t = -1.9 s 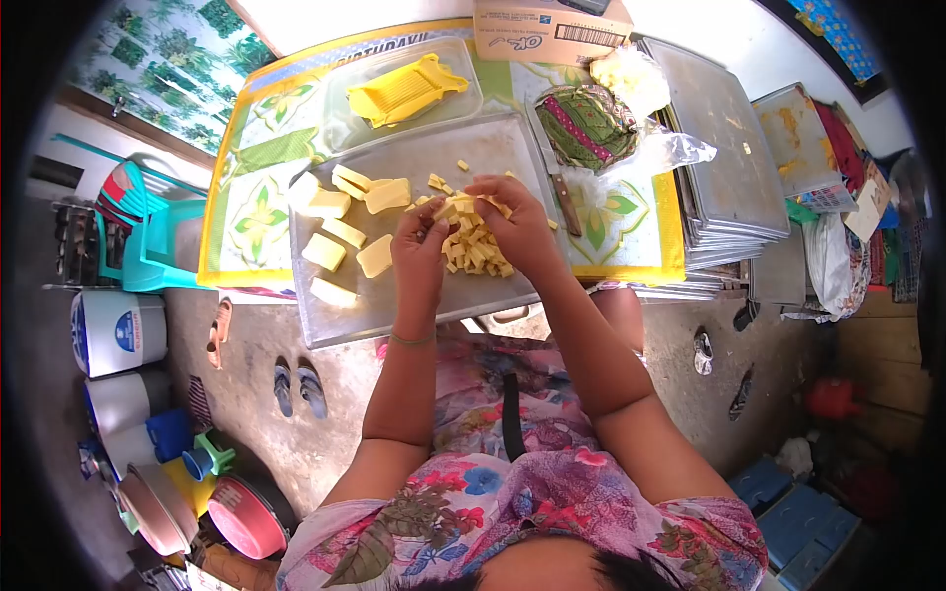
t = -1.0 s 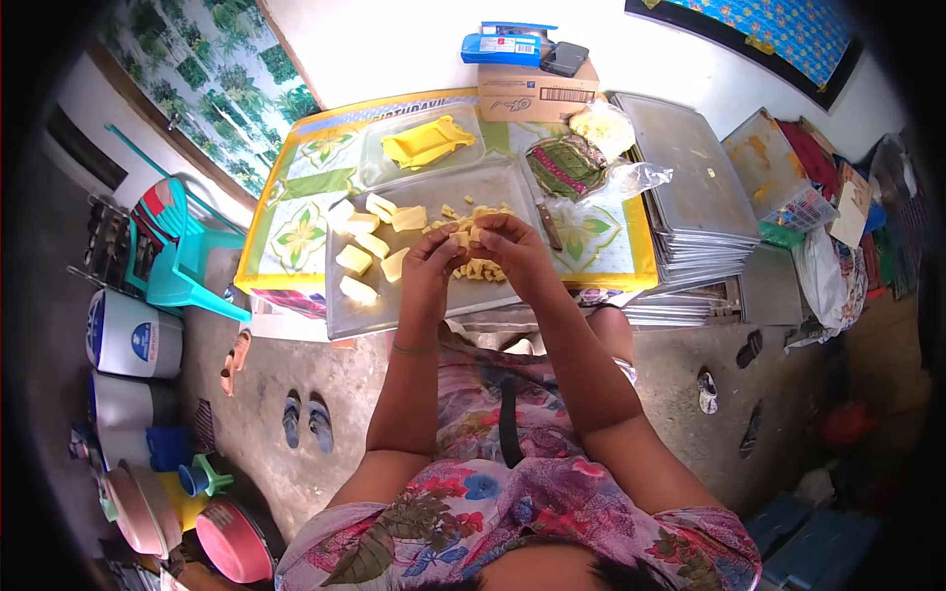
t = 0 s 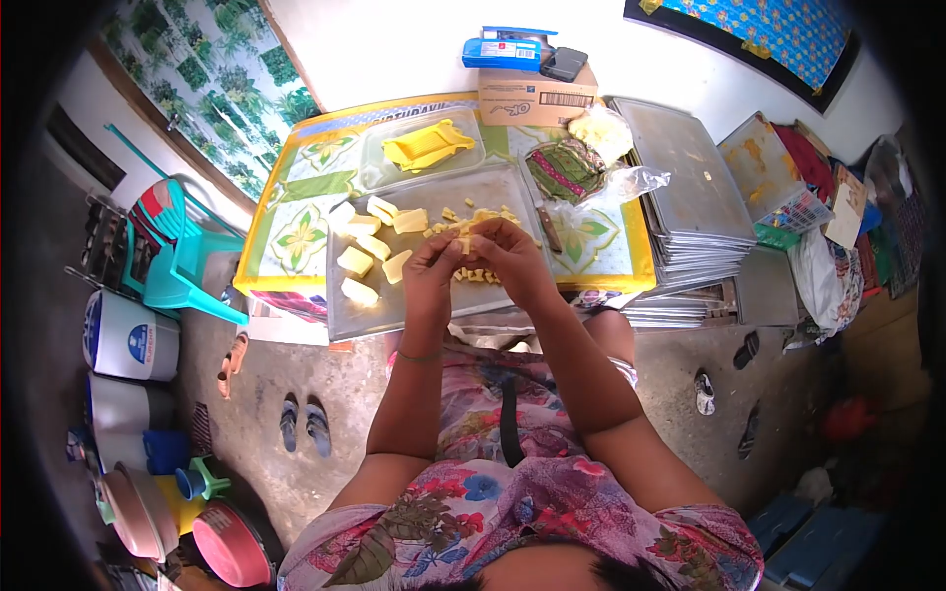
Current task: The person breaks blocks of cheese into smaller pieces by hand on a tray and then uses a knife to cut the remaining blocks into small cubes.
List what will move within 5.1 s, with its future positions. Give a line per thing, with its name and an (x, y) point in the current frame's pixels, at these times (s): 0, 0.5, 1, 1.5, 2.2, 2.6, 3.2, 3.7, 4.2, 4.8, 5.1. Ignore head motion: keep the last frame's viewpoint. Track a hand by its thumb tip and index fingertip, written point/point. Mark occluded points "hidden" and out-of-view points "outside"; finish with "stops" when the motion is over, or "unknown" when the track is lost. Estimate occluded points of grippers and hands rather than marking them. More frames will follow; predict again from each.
clump of cheese cubes: (464, 242) (458, 242) (464, 239) (472, 243) (465, 246) (458, 249) (473, 249) (482, 248) (474, 250) (461, 242) (455, 232)
left hand: (453, 244)/(457, 231) (441, 245)/(445, 235) (453, 250)/(453, 243) (462, 249)/(456, 240) (447, 249)/(449, 247) (438, 249)/(444, 249) (456, 257)/(455, 247) (473, 252)/(465, 246) (461, 251)/(461, 244) (447, 245)/(453, 241) (448, 237)/(449, 233)
right hand: (475, 243)/(477, 233) (470, 246)/(471, 233) (471, 247)/(478, 235) (486, 242)/(489, 234) (466, 256)/(472, 244) (460, 257)/(461, 241) (475, 255)/(469, 241) (498, 245)/(493, 238) (486, 253)/(488, 244) (459, 247)/(467, 237) (465, 236)/(458, 222)

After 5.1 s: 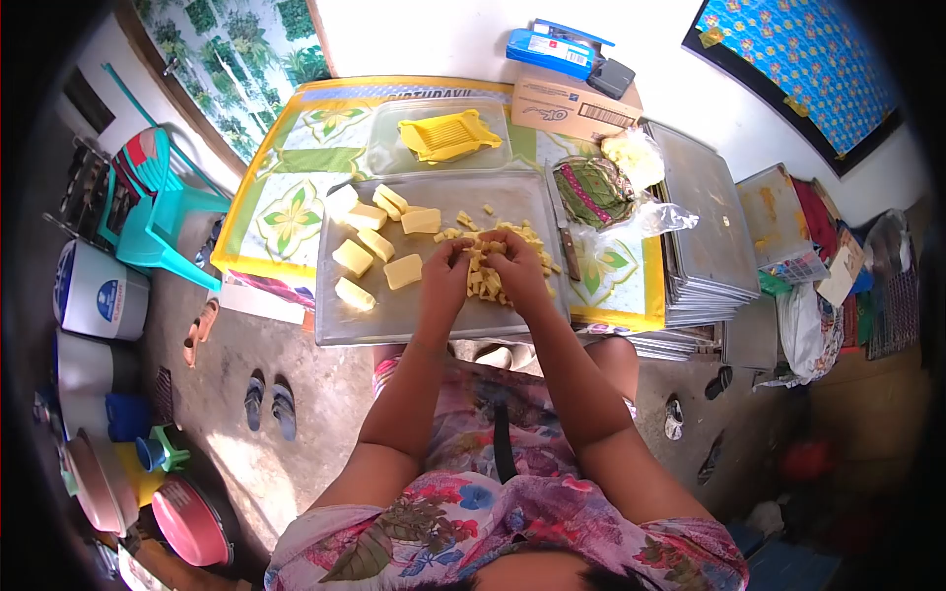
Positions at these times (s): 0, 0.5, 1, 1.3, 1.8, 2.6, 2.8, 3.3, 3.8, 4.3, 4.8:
rectangular cheese block: (404, 270) (404, 270) (410, 268) (443, 282) (453, 300) (408, 284) stops
left hand: (469, 252)/(470, 246) (441, 250)/(434, 237) (419, 283)/(407, 251) (452, 295)/(435, 265) (463, 313)/(452, 280) (496, 273)/(492, 253) (495, 268)/(490, 252) (486, 271)/(483, 261) (477, 271)/(474, 264) (464, 278)/(463, 265) (497, 292)/(493, 272)
right hand: (489, 256)/(483, 238) (496, 233)/(495, 213) (518, 271)/(516, 252) (526, 294)/(523, 275) (502, 306)/(502, 287) (505, 272)/(505, 260) (501, 270)/(501, 258) (494, 267)/(497, 258) (487, 267)/(494, 263) (505, 264)/(503, 256) (515, 265)/(514, 258)

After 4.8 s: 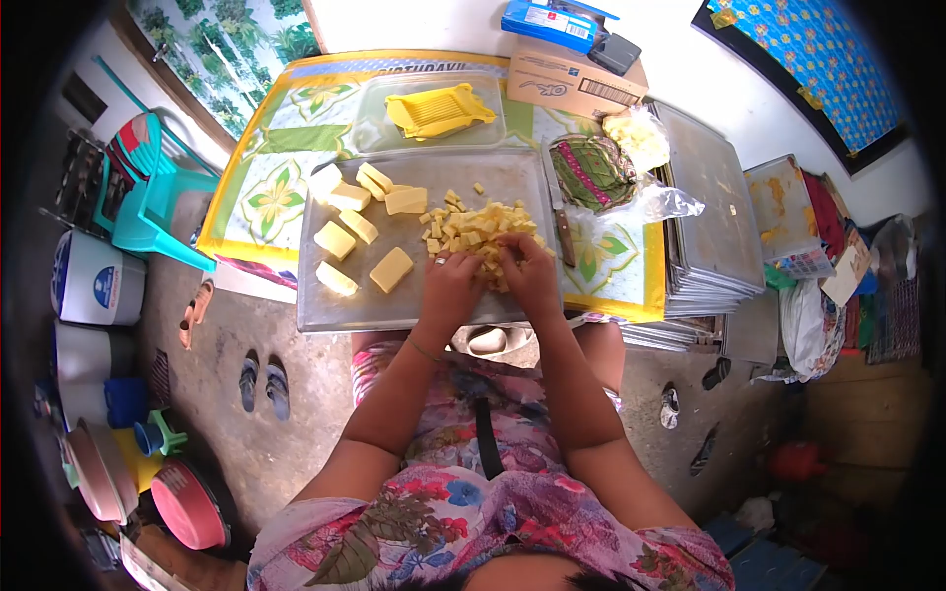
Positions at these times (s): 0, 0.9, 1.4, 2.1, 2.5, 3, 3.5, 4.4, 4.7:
knife with wooden handle: (559, 214) (559, 214) (559, 214) (559, 214) (559, 214) (559, 214) (559, 214) (559, 209) (580, 199)
left hand: (484, 278)/(480, 256) (462, 257)/(468, 252) (456, 258)/(461, 256) (457, 257)/(462, 256) (462, 265)/(469, 267) (455, 265)/(465, 261) (447, 241)/(443, 239) (483, 289)/(474, 275) (474, 283)/(472, 272)
right hand: (503, 250)/(503, 242) (480, 261)/(484, 252) (474, 264)/(475, 252) (474, 272)/(478, 254) (479, 275)/(479, 253) (482, 272)/(478, 253) (507, 250)/(503, 238) (564, 241)/(571, 218) (576, 246)/(581, 223)

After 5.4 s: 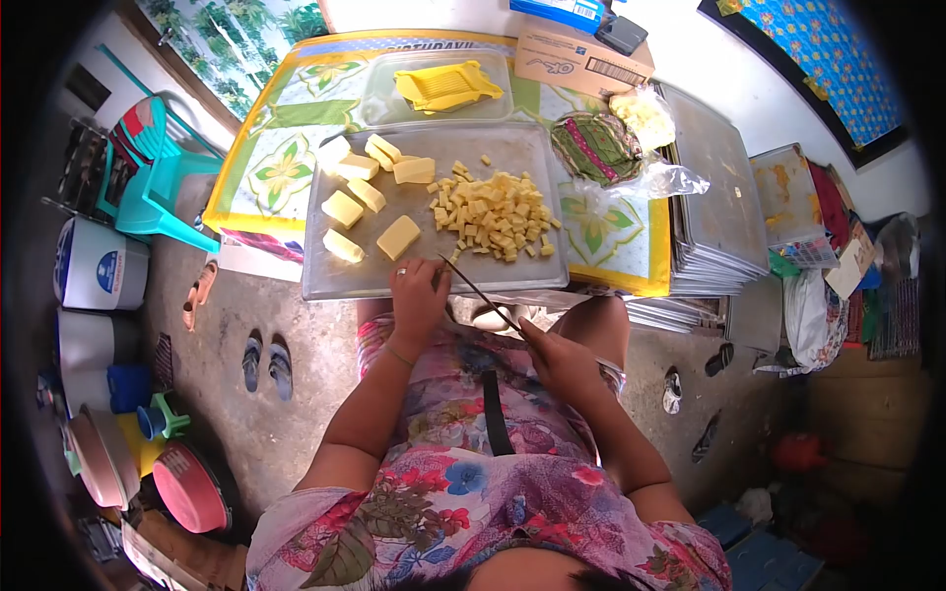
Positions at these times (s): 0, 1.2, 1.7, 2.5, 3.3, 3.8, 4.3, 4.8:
knife with wooden handle: (486, 298) (509, 293) (513, 296) (476, 304) (481, 300) (513, 299) (530, 300) (530, 299)
left hand: (447, 275)/(441, 266) (449, 238)/(450, 224) (461, 239)/(455, 226) (429, 277)/(419, 253) (426, 271)/(420, 247) (470, 244)/(463, 235) (473, 240)/(476, 225) (477, 237)/(478, 224)
right hand: (533, 353)/(525, 321) (545, 343)/(541, 307) (550, 350)/(545, 315) (525, 356)/(514, 319) (527, 344)/(519, 311) (554, 351)/(549, 321) (570, 355)/(564, 324) (570, 358)/(564, 325)

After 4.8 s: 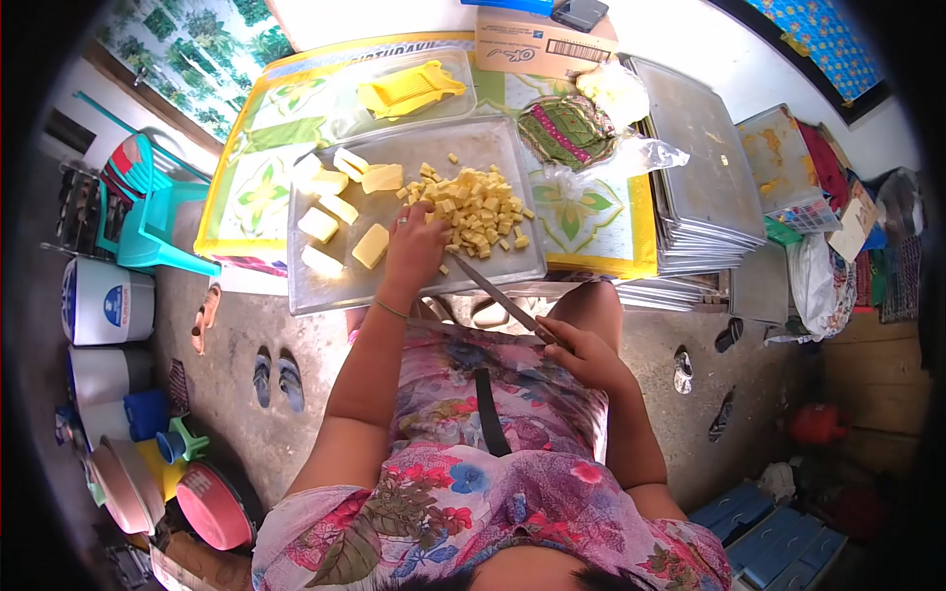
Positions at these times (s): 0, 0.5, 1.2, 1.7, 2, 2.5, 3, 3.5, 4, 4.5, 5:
knife with wooden handle: (498, 295) (458, 309) (451, 297) (447, 297) (459, 293) (495, 276) (496, 275) (490, 276) (488, 274) (493, 273) (484, 278)
small cheese strip: (435, 217) (411, 229) (411, 263) (412, 263) (415, 264) hidden hidden hidden hidden hidden hidden
left hand: (446, 237)/(446, 224) (408, 240)/(406, 228) (412, 273)/(404, 267) (412, 275)/(406, 272) (406, 270)/(403, 262) (439, 247)/(429, 233) (436, 248)/(429, 240) (433, 252)/(426, 247) (434, 248)/(429, 243) (432, 249)/(426, 242) (415, 245)/(410, 243)
right hand: (549, 351)/(541, 317) (506, 349)/(496, 317) (498, 342)/(489, 307) (498, 344)/(485, 310) (500, 340)/(493, 304) (533, 335)/(532, 301) (532, 333)/(530, 299) (527, 334)/(525, 298) (526, 335)/(524, 299) (529, 337)/(528, 301) (521, 339)/(520, 304)

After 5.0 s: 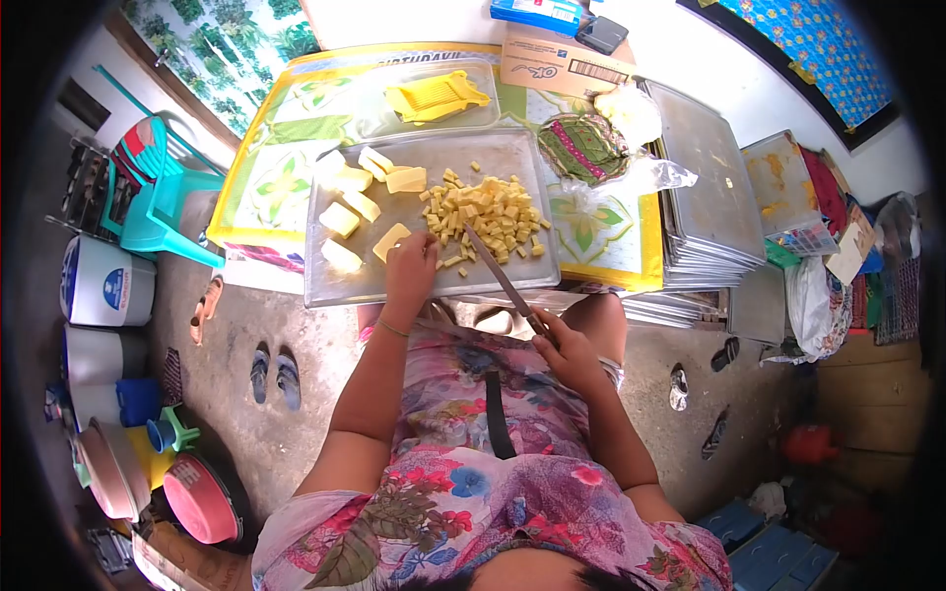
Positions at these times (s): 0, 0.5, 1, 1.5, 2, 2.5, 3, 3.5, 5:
knife with wooden handle: (504, 281) (504, 289) (480, 293) (469, 302) (461, 306) (466, 306) (484, 289) (492, 304) (485, 298)
left hand: (438, 246)/(432, 244) (441, 248)/(433, 239) (411, 269)/(407, 257) (423, 278)/(418, 268) (422, 280)/(415, 260) (422, 281)/(415, 261) (434, 261)/(443, 241) (435, 233)/(441, 218) (426, 277)/(422, 270)
right hand: (537, 340)/(537, 307) (536, 347)/(536, 310) (512, 341)/(512, 307) (508, 351)/(504, 316) (504, 352)/(497, 318) (507, 348)/(502, 316) (524, 338)/(519, 307) (532, 336)/(526, 307) (518, 340)/(515, 312)

